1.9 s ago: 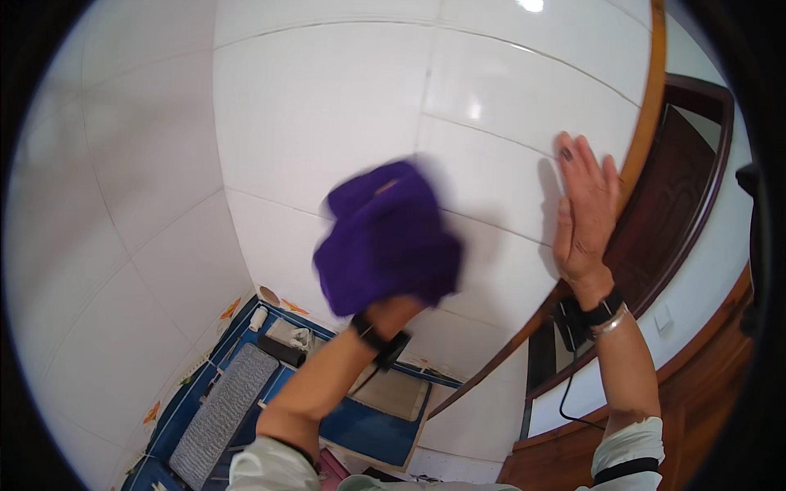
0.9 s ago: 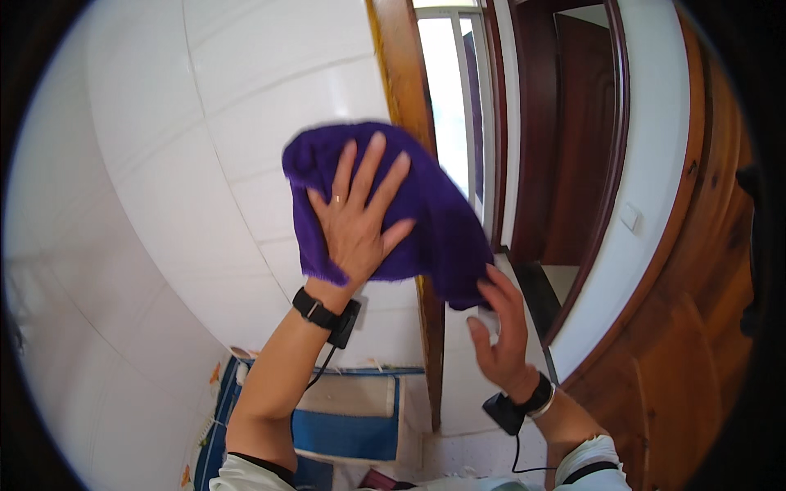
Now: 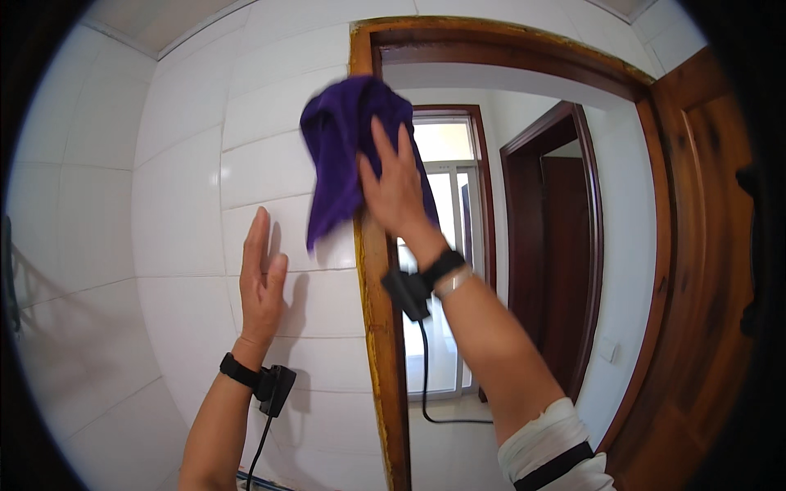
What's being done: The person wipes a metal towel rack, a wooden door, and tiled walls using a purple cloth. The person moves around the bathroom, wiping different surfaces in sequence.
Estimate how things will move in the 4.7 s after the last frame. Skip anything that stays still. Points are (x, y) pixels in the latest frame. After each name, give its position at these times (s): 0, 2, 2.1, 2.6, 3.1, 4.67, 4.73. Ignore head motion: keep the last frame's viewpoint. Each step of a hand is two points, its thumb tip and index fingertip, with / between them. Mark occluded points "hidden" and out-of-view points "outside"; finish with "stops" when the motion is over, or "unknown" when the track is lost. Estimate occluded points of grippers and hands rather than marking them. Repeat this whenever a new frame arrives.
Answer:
purple cloth: (362, 153) outside outside hidden hidden outside outside
wooden door with metal handle: (706, 295) (706, 295) (706, 295) (706, 295) (706, 295) (552, 421) (547, 415)
right hand: (356, 160)/(380, 121) outside outside unknown

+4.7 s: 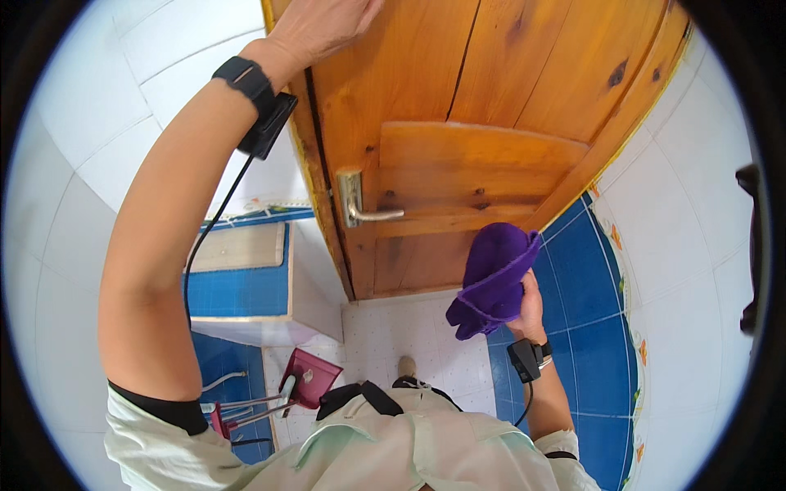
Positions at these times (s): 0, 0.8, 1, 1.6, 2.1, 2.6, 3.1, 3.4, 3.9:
purple cloth: (494, 277) (444, 143) (548, 154) (399, 137) (543, 155) (510, 144) (573, 164) (552, 144) (524, 69)
wooden door with metal handle: (479, 110) (482, 84) stops
right hand: (517, 268)/(508, 250) (447, 153)/(436, 138) (565, 155)/(564, 139) (385, 142)/(377, 128) (526, 142)/(526, 141) (526, 145)/(522, 135) (583, 155)/(587, 150) (579, 141)/(580, 131) (490, 69)/(506, 42)

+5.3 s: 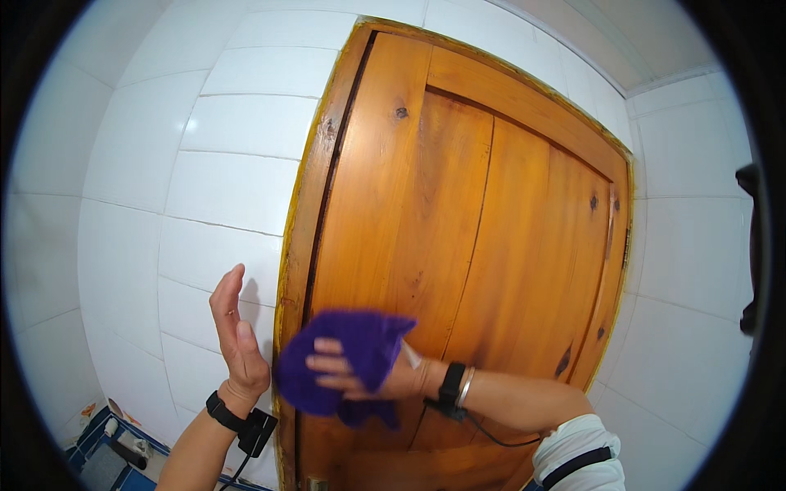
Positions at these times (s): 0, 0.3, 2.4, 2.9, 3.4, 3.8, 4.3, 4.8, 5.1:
purple cloth: (344, 362) (402, 97) (600, 210) (570, 340) (489, 484) (512, 415) (574, 239) (426, 278) (370, 427)
left hand: (246, 324)/(238, 273) (372, 313)/(384, 278) unknown
right hand: (340, 398)/(317, 380) (375, 98)/(382, 71) (589, 181)/(607, 174) (557, 336)/(578, 317) (498, 477)/(508, 470) (485, 423)/(510, 401) (560, 215)/(581, 201) (397, 255)/(409, 221) (351, 442)/(339, 423)

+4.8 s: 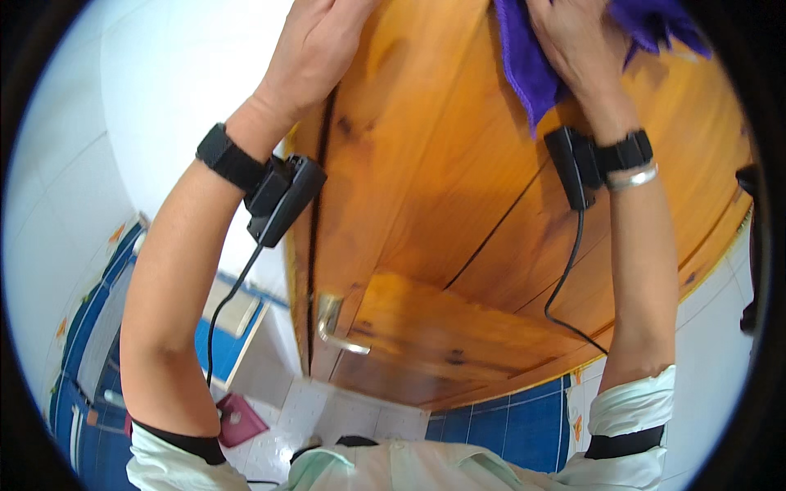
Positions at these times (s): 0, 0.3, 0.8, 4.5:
purple cloth: (577, 31) (440, 234) (460, 311) (348, 280)
left hand: outside (278, 158)/(293, 96) (366, 164)/(401, 116) (395, 157)/(406, 111)
right hand: outside (408, 254)/(399, 220) (439, 325)/(434, 309) (349, 323)/(346, 307)

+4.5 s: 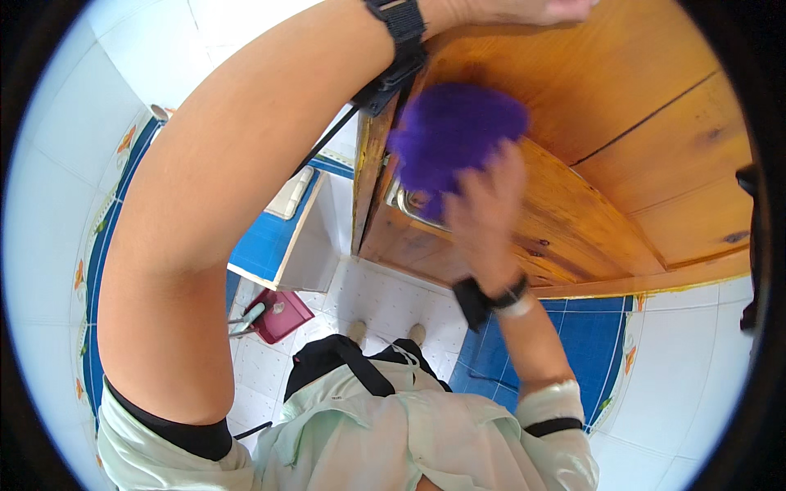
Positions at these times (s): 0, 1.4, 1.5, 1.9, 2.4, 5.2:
purple cloth: (457, 137) (587, 232) (540, 207) (603, 244) (566, 223) (604, 428)
right hand: (451, 197)/(452, 174) (579, 235)/(595, 193) (540, 214)/(559, 172) (594, 245)/(613, 212) (564, 234)/(588, 196) (595, 434)/(602, 417)

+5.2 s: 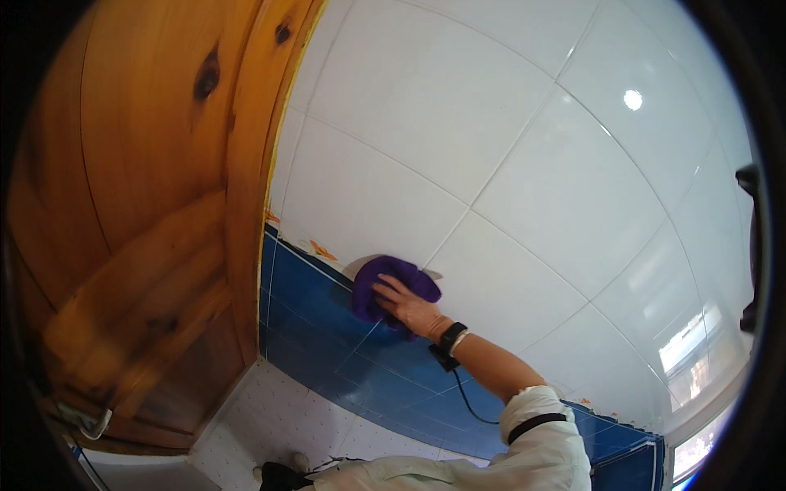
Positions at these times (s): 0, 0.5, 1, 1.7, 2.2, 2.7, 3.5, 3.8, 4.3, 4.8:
purple cloth: (393, 292) (564, 98) (530, 118) (610, 174) (606, 172) (600, 168) (617, 1) (654, 35) (376, 67) outside
right hand: (395, 305)/(378, 294) (527, 90)/(562, 57) (512, 121)/(528, 82) (596, 168)/(623, 158) (590, 169)/(619, 158) (576, 159)/(605, 154) outside (629, 2)/(655, 11) (381, 97)/(361, 77) outside

